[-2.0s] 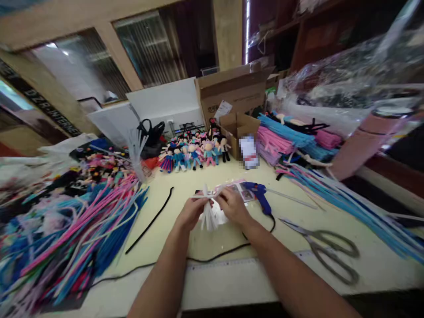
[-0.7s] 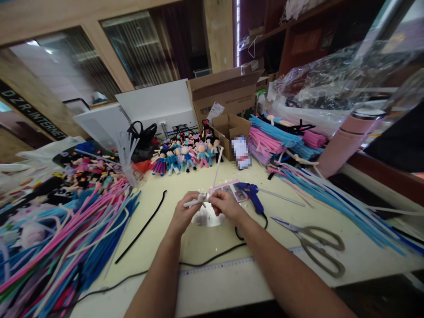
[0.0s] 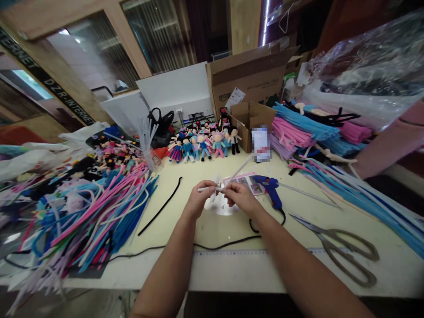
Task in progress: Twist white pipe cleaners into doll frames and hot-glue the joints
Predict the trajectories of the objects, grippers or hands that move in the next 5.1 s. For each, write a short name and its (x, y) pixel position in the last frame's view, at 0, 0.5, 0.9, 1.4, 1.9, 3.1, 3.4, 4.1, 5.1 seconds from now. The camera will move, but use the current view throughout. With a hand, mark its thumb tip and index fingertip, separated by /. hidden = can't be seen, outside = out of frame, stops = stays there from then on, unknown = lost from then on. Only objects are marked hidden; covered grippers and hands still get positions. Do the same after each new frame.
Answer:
left hand: (215, 187)/(216, 186) (220, 193)/(217, 186) (217, 192)/(215, 189) (218, 193)/(217, 191) (216, 184)/(218, 192) (217, 190)/(218, 186) (208, 183)/(216, 184) (219, 192)/(217, 185) (210, 182)/(210, 182)
right hand: (222, 189)/(225, 194) (224, 187)/(229, 192) (225, 186)/(227, 192) (225, 186)/(228, 191) (227, 187)/(227, 192) (225, 186)/(227, 191) (224, 187)/(227, 192) (227, 186)/(231, 191) (230, 181)/(233, 187)

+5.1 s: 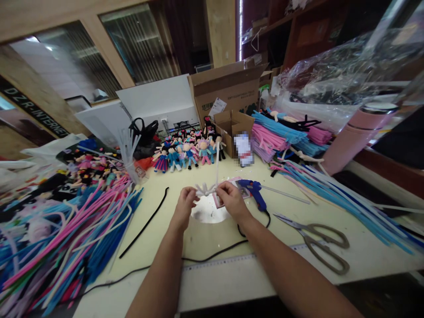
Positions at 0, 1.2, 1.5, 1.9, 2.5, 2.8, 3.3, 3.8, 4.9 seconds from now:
left hand: (196, 191)/(197, 191) (206, 201)/(206, 196) (205, 199)/(205, 195) (204, 200)/(205, 194) (200, 199)/(205, 191) (204, 180)/(204, 179) (235, 144)/(231, 151) (238, 141)/(233, 145) (205, 195)/(207, 191)
right hand: (216, 189)/(219, 194) (212, 192)/(215, 197) (212, 191)/(214, 196) (213, 190)/(216, 195) (214, 191)/(217, 194) (212, 199)/(213, 200) (210, 201)/(209, 202) (208, 201)/(208, 202) (214, 190)/(215, 192)

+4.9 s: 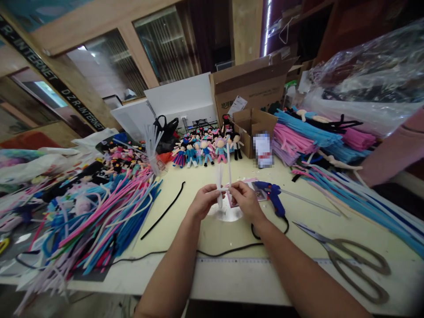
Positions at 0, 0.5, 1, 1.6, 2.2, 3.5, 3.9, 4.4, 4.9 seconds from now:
left hand: (221, 192)/(222, 188) (221, 197)/(221, 193) (213, 182)/(221, 196) (222, 193)/(223, 191) (223, 195)/(223, 191) (223, 196)/(220, 183) (222, 196)/(222, 190) (222, 196)/(222, 193) (216, 187)/(217, 189)

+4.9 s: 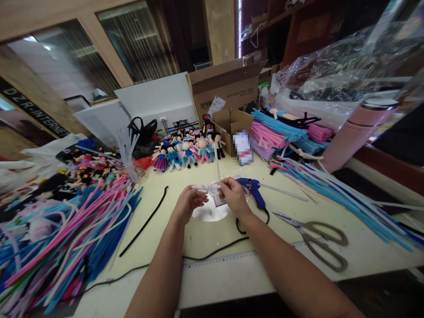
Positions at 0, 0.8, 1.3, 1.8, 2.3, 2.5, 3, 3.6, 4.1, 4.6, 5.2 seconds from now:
white pipe cleaner doll frame: (208, 190) (204, 194) (204, 193) (205, 192) (207, 190) (208, 192) (205, 191) (201, 195) (191, 192) (194, 192) (187, 195)
large gray-handled scissors: (309, 231) (309, 231) (309, 231) (309, 231) (309, 231) (309, 231) (309, 231) (309, 231) (309, 231) (308, 236) (258, 230)
left hand: (199, 188)/(201, 190) (206, 194)/(206, 194) (207, 195)/(206, 193) (207, 195)/(207, 191) (200, 188)/(206, 187) (203, 190)/(204, 188) (203, 190)/(201, 188) (206, 191)/(207, 193) (197, 188)/(197, 188) (202, 192)/(199, 192) (195, 196)/(192, 195)
right hand: (219, 184)/(220, 186) (214, 188)/(213, 190) (213, 187)/(216, 190) (215, 187)/(217, 190) (215, 186)/(217, 189) (214, 187)/(215, 190) (215, 186)/(217, 188) (212, 190)/(212, 192) (238, 237)/(231, 234) (317, 243)/(306, 223) (257, 231)/(248, 217)

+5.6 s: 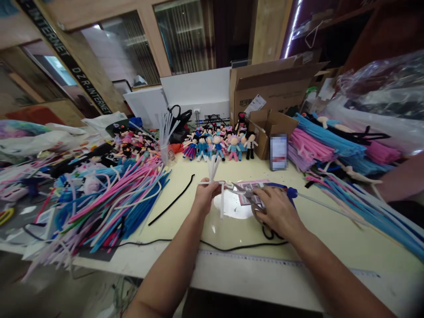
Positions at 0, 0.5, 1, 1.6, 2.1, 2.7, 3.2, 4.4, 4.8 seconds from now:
white pipe cleaner doll frame: (211, 181) (218, 184) (218, 184) (222, 183) (221, 183) (222, 183) (222, 182) (222, 185) (227, 189)
large gray-handled scissors: (249, 197) (248, 198) (247, 198) (251, 210) (251, 210) (250, 211) (250, 210) (248, 219) (246, 233)
left hand: (220, 183)/(214, 183) (225, 185)/(221, 187) (226, 186)/(222, 186) (220, 179)/(226, 185) (227, 186)/(226, 185) (229, 186)/(228, 186) (228, 186)/(227, 186) (231, 190)/(229, 188) (236, 194)/(234, 190)
right hand: (257, 206)/(252, 192) (254, 204)/(248, 192) (254, 205)/(248, 194) (246, 213)/(245, 205) (245, 214)/(244, 206) (245, 214)/(241, 206) (244, 213)/(241, 208) (252, 219)/(252, 217) (249, 207)/(249, 210)

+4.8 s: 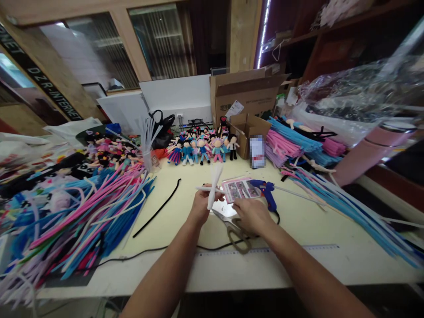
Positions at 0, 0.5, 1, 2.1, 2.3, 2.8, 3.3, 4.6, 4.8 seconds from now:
blue hot glue gun: (266, 189) (266, 189) (266, 189) (270, 188) (271, 188) (251, 181) (246, 189) stops
right hand: (234, 204)/(235, 207) (229, 189)/(231, 189) (227, 195)/(229, 191) unknown

